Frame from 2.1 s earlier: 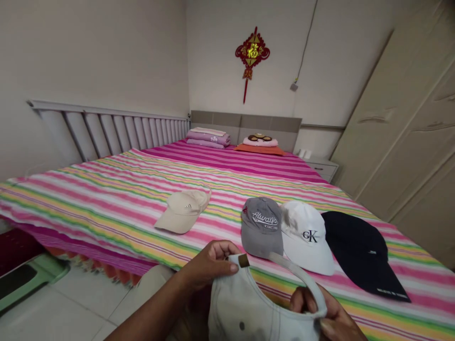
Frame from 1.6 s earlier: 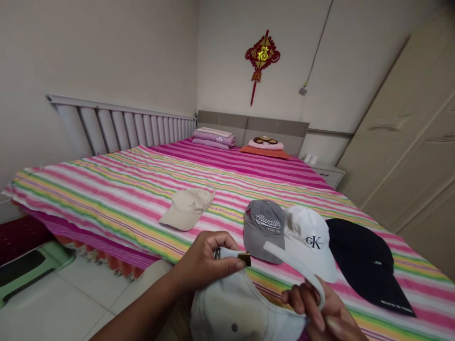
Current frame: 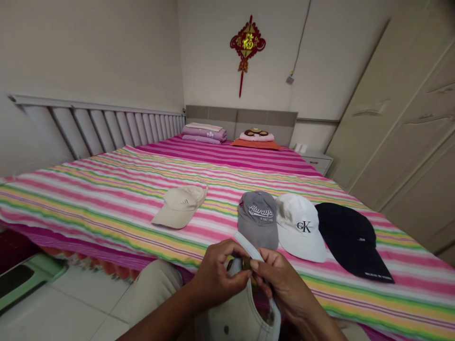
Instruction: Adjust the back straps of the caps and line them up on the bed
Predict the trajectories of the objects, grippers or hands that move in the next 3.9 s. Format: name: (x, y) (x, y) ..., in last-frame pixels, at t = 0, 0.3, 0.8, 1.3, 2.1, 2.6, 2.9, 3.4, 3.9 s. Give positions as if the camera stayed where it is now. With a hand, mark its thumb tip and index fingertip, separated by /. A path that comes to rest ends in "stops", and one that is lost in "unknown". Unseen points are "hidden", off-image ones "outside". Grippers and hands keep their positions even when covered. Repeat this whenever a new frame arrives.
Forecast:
pale blue polo cap: (235, 313) (234, 313) (235, 313) (235, 313) (241, 321) (240, 319) (240, 316) (237, 316) (234, 316)
left hand: (248, 272)/(248, 261) (235, 255)/(237, 249) (232, 253)/(234, 245) (231, 256)/(231, 244) (239, 273)/(236, 255) (241, 274)/(238, 255) (242, 271)/(242, 254) (242, 269)/(239, 256) (239, 267)/(237, 255)
right hand: (250, 258)/(253, 271) (267, 252)/(268, 264) (260, 257)/(270, 271) (255, 261)/(263, 274) (250, 263)/(256, 279) (247, 262)/(253, 276) (247, 260)/(252, 273) (246, 256)/(250, 266) (245, 257)/(248, 270)

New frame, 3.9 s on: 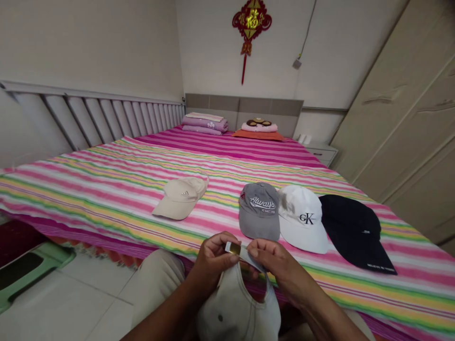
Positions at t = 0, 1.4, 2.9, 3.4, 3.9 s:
pale blue polo cap: (235, 308) (232, 309) (243, 273) (246, 270) (253, 268)
left hand: (239, 259)/(238, 246) (243, 248)/(241, 259) unknown
right hand: (246, 249)/(249, 261) (246, 255)/(249, 262) (295, 230)/(269, 234) (293, 263)/(271, 243) (293, 230)/(282, 226)

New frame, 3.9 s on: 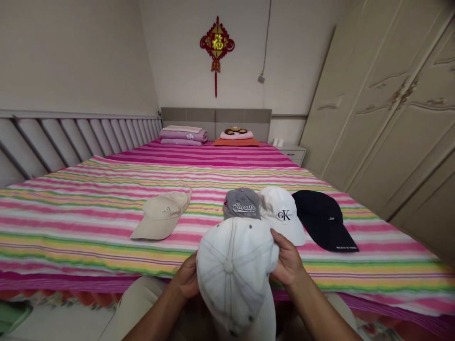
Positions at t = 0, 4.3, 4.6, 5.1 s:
pale blue polo cap: (237, 275) (247, 251) (229, 249) (202, 254)
left hand: (209, 253)/(217, 255) (221, 236)/(236, 230) (206, 234)/(215, 230) (182, 243)/(192, 238)

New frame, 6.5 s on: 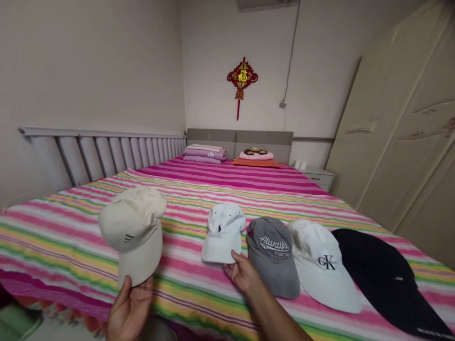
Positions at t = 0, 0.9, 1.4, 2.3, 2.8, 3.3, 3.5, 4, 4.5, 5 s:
pale blue polo cap: (223, 232) (229, 243) stops
beige cap: (134, 232) (204, 273) (273, 329) outside outside outside outside outside outside outside
right hand: (229, 249)/(231, 246) (278, 318)/(244, 277) (328, 337)/(297, 285) outside outside outside/(328, 339) outside outside (300, 331)/outside (303, 336)/outside

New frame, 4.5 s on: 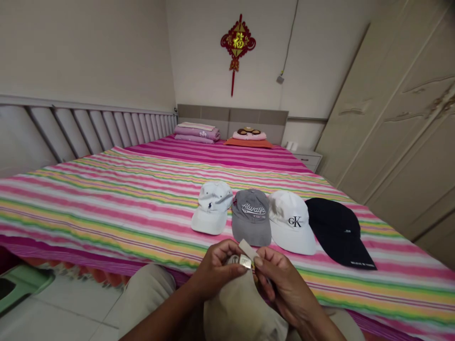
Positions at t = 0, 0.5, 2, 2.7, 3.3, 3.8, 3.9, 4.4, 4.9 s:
beige cap: (238, 308) (238, 305) (241, 309) (240, 311) (240, 319) (240, 319) (240, 320) (235, 319) (233, 321)
left hand: (246, 270)/(243, 258) (235, 249)/(237, 249) (241, 270)/(241, 256) (241, 268)/(240, 256) (239, 267)/(239, 260) (243, 272)/(241, 263) (245, 274)/(242, 265) (238, 274)/(237, 265) (236, 274)/(235, 265)
right hand: (255, 253)/(261, 268) (258, 257)/(264, 270) (252, 257)/(257, 268) (249, 260)/(255, 270) (249, 266)/(254, 273) (248, 264)/(255, 273) (246, 263)/(253, 273) (242, 263)/(248, 273) (241, 268)/(249, 280)

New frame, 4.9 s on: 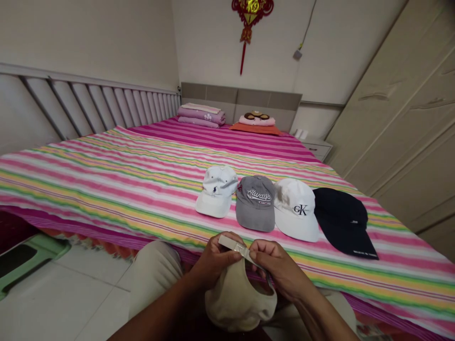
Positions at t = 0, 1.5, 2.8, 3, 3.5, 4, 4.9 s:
beige cap: (237, 296) (239, 296) (243, 302) stops
left hand: (242, 255)/(241, 247) (246, 248)/(244, 249) (249, 267)/(247, 267) (250, 269)/(249, 272) (251, 269)/(247, 267) (253, 266)/(245, 266) (256, 271)/(245, 277)
right hand: (247, 250)/(254, 261) (252, 252)/(260, 260) (257, 257)/(262, 275) (258, 265)/(261, 275) (262, 268)/(262, 270) (262, 266)/(262, 269) (258, 264)/(264, 268)

